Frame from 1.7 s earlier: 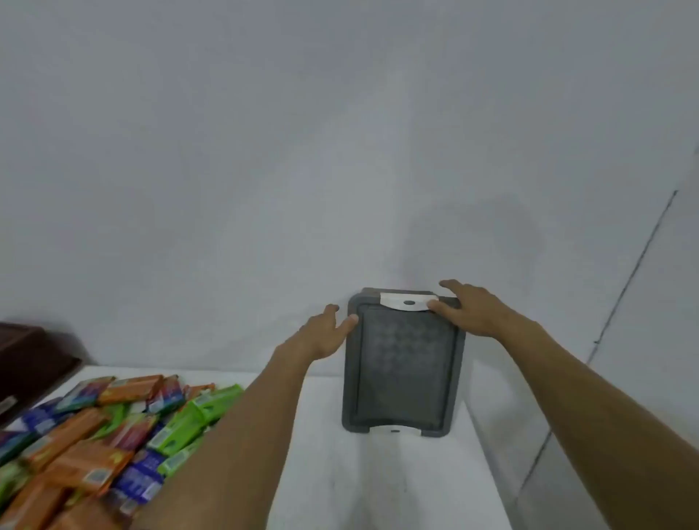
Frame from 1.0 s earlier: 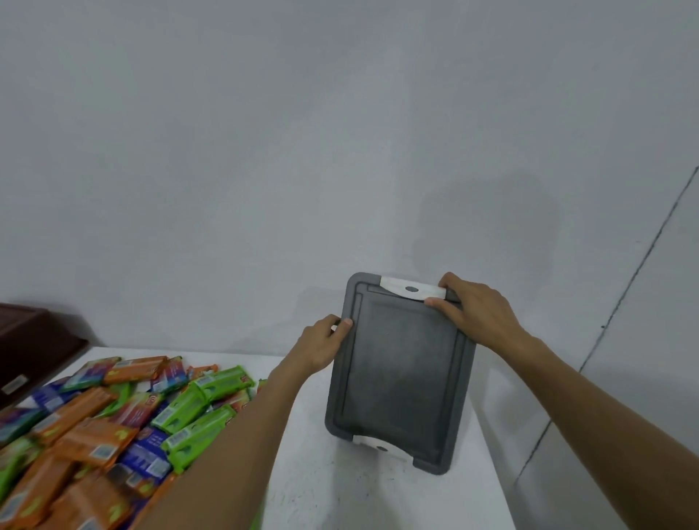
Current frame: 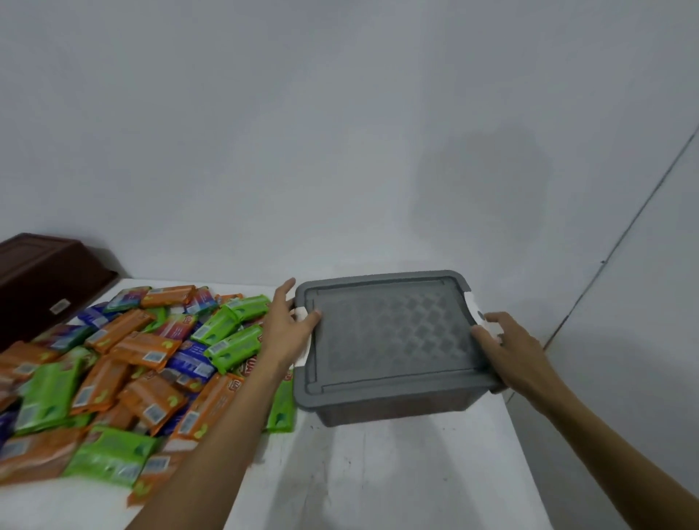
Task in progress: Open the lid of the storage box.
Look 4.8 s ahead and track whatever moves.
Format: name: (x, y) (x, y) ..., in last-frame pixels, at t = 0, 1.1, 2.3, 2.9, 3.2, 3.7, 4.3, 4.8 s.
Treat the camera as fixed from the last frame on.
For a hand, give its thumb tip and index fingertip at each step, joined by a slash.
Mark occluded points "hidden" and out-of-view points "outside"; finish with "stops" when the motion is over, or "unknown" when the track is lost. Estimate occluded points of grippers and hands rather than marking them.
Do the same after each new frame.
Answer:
brown storage box: (395, 377) (392, 411) (396, 419) stops
gray box lid: (393, 338) (393, 401) (393, 398) (387, 327) (371, 332) (370, 273) (390, 245) (388, 261)
left hand: (319, 310)/(296, 278) (303, 351)/(310, 339) (302, 371)/(301, 363) (252, 307)/(275, 300) (221, 291)/(266, 303) (284, 270)/(286, 246) (333, 259)/(330, 229) (338, 283)/(333, 248)
right hand: (475, 324)/(481, 320) (485, 381)/(473, 399) (484, 393)/(480, 389) (526, 337)/(496, 334) (505, 314)/(474, 313) (452, 288)/(459, 255) (449, 256)/(451, 230) (433, 277)/(440, 250)

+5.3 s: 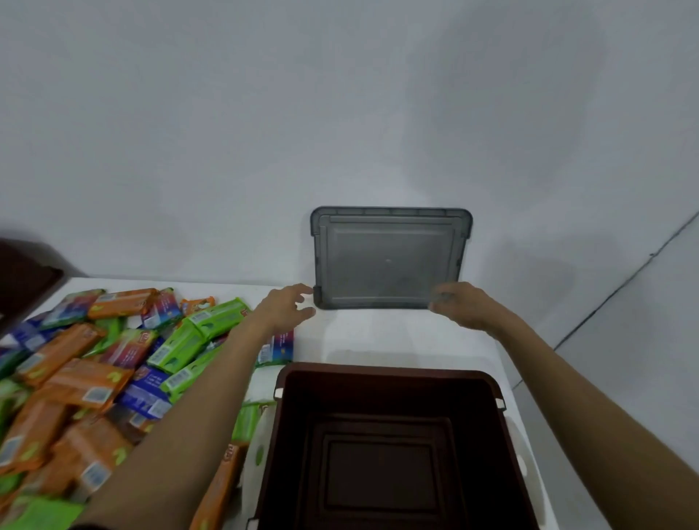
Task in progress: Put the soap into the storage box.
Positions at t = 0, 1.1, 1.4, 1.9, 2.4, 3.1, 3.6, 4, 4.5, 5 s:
rainbow soap packet: (277, 346) (277, 346) (272, 340) (274, 320) (305, 297) (352, 403) (343, 436) (352, 435) (338, 437) (337, 438)
green soap packet: (218, 317) (218, 317) (223, 315) (220, 307) (218, 294) (262, 319) (281, 357) (284, 359) (284, 365) (289, 372)
left hand: (314, 309)/(312, 290) (220, 332)/(219, 310) (228, 330)/(224, 307) (223, 323)/(222, 295) (224, 324)/(219, 263) (269, 344)/(248, 285) (284, 382)/(270, 326) (285, 385)/(272, 331) (283, 393)/(273, 337) (285, 402)/(279, 341)
right hand: (431, 305)/(436, 304) (255, 353)/(255, 317) (271, 374)/(258, 327) (260, 338)/(260, 310) (312, 309)/(308, 280) (367, 409)/(367, 366) (351, 445)/(346, 407) (364, 439)/(361, 402) (353, 441)/(354, 404) (359, 415)/(353, 395)

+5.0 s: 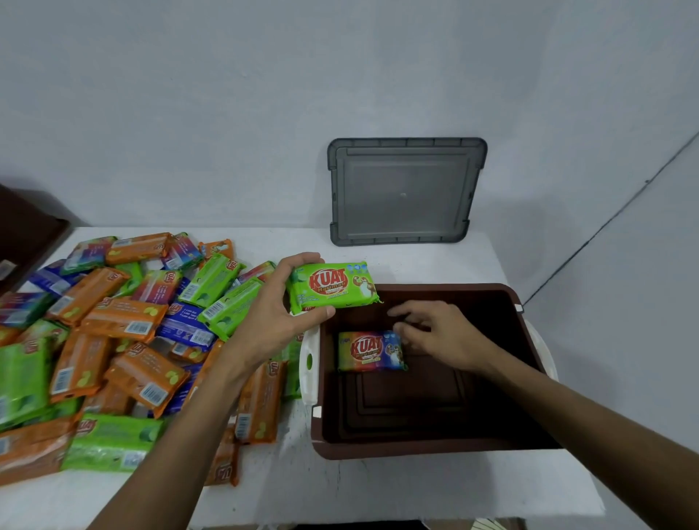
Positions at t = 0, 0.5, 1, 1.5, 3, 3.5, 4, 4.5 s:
green soap packet: (333, 286) (367, 302) (442, 338) (431, 346) (426, 350) stops
rainbow soap packet: (256, 274) (256, 274) (256, 274) (256, 274) (256, 274) (256, 275) (257, 272) (299, 239)
green soap packet: (232, 308) (232, 308) (232, 308) (232, 308) (232, 308) (241, 303) (242, 297) (233, 266)
left hand: (333, 311)/(322, 258) (366, 331)/(359, 271) (333, 309)/(337, 288) (331, 311)/(334, 286) (227, 320)/(221, 296) (245, 327)/(225, 287) (241, 317)/(222, 286) (224, 283)/(225, 264)
right hand: (395, 325)/(386, 310) (399, 313)/(388, 278) (461, 340)/(448, 311) (455, 345)/(441, 327) (290, 266)/(279, 250) (272, 284)/(253, 258) (276, 287)/(264, 261) (308, 223)/(317, 237)

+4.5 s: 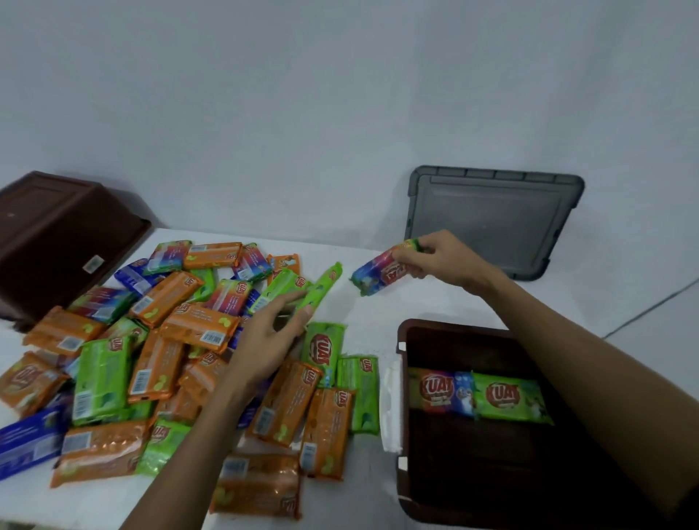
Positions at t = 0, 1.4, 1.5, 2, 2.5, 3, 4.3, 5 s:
rainbow soap packet: (384, 269) (522, 355) (517, 360) (453, 386) (443, 389) stops
green soap packet: (318, 290) (416, 312) (420, 313) (413, 311) (413, 311) (437, 320) (507, 395) (512, 397)
left hand: (309, 308)/(309, 287) (417, 329)/(396, 256) (424, 334)/(402, 261) (421, 326)/(399, 275) (422, 327)/(399, 275) (442, 330)/(417, 291) (414, 344)/(424, 322) (422, 351)/(427, 325)
right hand: (395, 253)/(400, 268) (520, 346)/(527, 294) (521, 349)/(521, 303) (473, 395)/(466, 361) (462, 396)/(457, 361) (468, 353)/(473, 316) (545, 398)/(536, 382) (536, 393)/(528, 363)

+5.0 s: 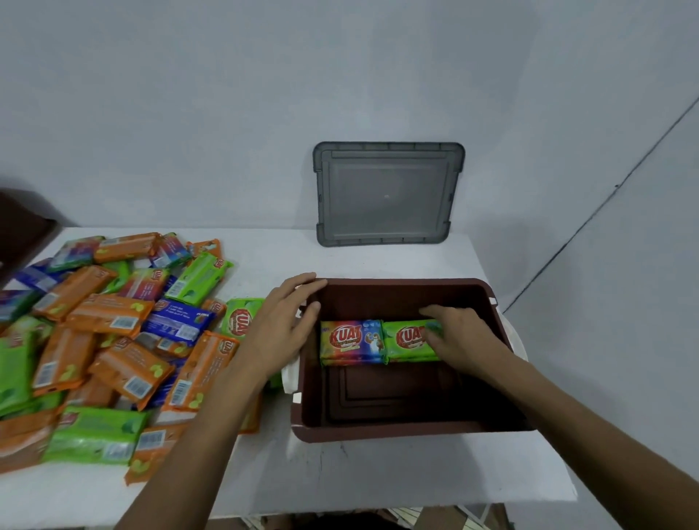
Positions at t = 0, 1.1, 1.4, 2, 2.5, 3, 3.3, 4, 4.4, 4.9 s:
green soap packet: (241, 319) (241, 319) (234, 326) (236, 314) (266, 270) (362, 304) (361, 323) (349, 333) stops
orange soap packet: (201, 370) (201, 370) (200, 361) (177, 352) (175, 318) (258, 278) (296, 285) (304, 286) (307, 287) (345, 286)
left hand: (316, 302)/(324, 281) (227, 367)/(201, 324) (228, 369)/(202, 327) (206, 365)/(190, 308) (202, 325)/(180, 279) (261, 300)/(239, 254) (294, 306)/(276, 263) (300, 307)/(281, 264) (304, 305)/(285, 263) (326, 305)/(312, 258)
right hand: (423, 328)/(419, 306) (255, 323)/(214, 322) (254, 328)/(213, 324) (250, 319)/(243, 300) (267, 268)/(261, 232) (380, 294)/(379, 274) (382, 327)/(378, 304) (367, 330)/(365, 314) (346, 288)/(347, 263) (373, 296)/(369, 265)

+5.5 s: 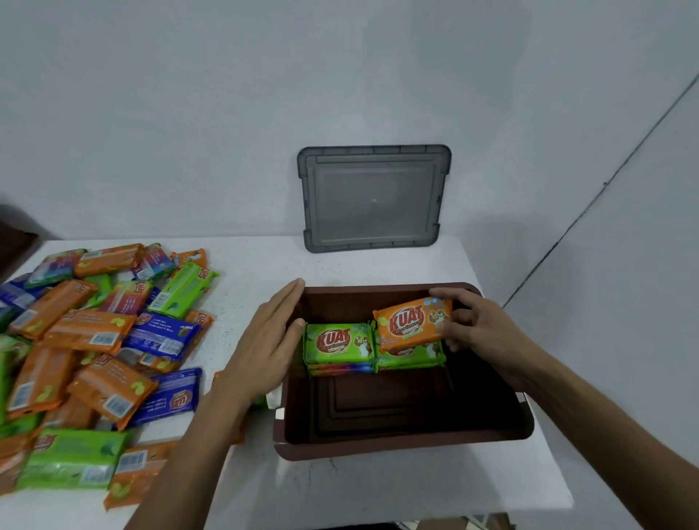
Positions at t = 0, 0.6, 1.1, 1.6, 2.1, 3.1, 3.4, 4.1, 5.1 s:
orange soap packet: (413, 322) (403, 337) (401, 338) (406, 339) stops
orange soap packet: (232, 413) (232, 413) (232, 413) (232, 413) (232, 413) (192, 366) (198, 347) (324, 317) (338, 336)
orange soap packet: (111, 388) (111, 388) (111, 388) (111, 388) (111, 388) (128, 383) (107, 364) (226, 300) (296, 306)
left hand: (301, 318)/(301, 280) (301, 320)/(301, 281) (300, 318)/(300, 280) (259, 347)/(261, 314) (144, 403)/(155, 355) (121, 408)/(137, 353) (111, 392)/(102, 333) (201, 322)/(197, 276) (275, 326)/(270, 287)
right hand: (438, 325)/(429, 292) (429, 337)/(423, 319) (417, 335)/(418, 320) (320, 311)/(316, 287) (215, 415)/(192, 363) (187, 363)/(176, 345) (187, 347)/(191, 318) (330, 335)/(329, 289) (346, 345)/(343, 315)

